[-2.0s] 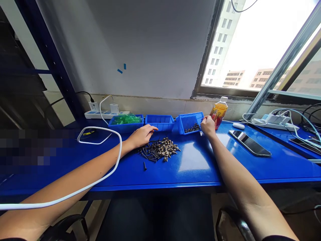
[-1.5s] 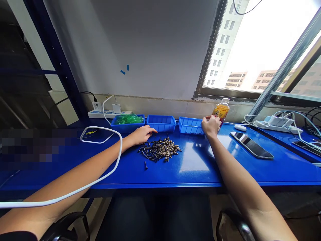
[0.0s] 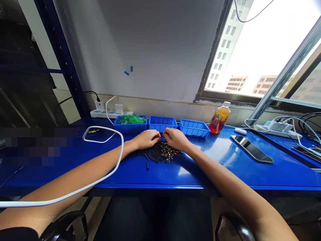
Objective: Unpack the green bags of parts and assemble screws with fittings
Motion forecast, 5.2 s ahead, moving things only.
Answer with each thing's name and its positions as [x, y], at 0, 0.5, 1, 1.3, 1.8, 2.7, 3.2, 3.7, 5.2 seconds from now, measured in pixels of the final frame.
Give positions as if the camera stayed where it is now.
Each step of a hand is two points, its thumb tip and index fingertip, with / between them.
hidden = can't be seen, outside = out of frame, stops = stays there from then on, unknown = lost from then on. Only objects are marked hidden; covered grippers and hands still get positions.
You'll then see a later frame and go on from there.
right hand: [163, 135]/[162, 137] [164, 136]/[162, 138] [163, 135]/[163, 139] [162, 136]/[163, 138] [164, 136]/[162, 136] [164, 136]/[162, 137] [163, 135]/[162, 138] [164, 135]/[161, 135] [171, 132]/[168, 132]

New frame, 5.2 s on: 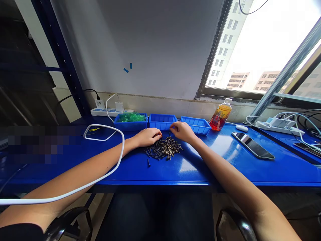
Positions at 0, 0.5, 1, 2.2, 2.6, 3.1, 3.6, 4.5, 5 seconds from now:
left hand: [160, 137]/[161, 138] [160, 137]/[161, 138] [160, 137]/[161, 139] [162, 133]/[161, 134] [161, 132]/[160, 133] [160, 130]/[159, 131] [160, 131]/[159, 132] [158, 129]/[158, 130] [153, 127]/[154, 122]
right hand: [171, 130]/[169, 129] [171, 138]/[164, 140] [174, 138]/[167, 137] [166, 132]/[166, 132] [166, 132]/[164, 132] [162, 132]/[161, 131] [163, 134]/[163, 133] [164, 131]/[164, 131] [177, 122]/[175, 121]

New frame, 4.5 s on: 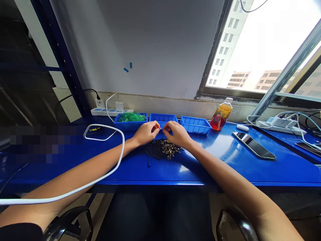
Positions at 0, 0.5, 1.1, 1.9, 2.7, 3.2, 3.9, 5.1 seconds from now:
left hand: [159, 129]/[158, 130] [153, 126]/[154, 121] [152, 127]/[154, 124] [153, 131]/[153, 128] [152, 129]/[153, 123] [154, 131]/[154, 128] [162, 129]/[161, 129] [162, 129]/[160, 132]
right hand: [165, 130]/[164, 131] [177, 122]/[176, 121] [177, 122]/[175, 122] [179, 121]/[178, 122] [178, 121]/[177, 122] [177, 122]/[177, 122] [166, 127]/[165, 133] [166, 129]/[162, 130]

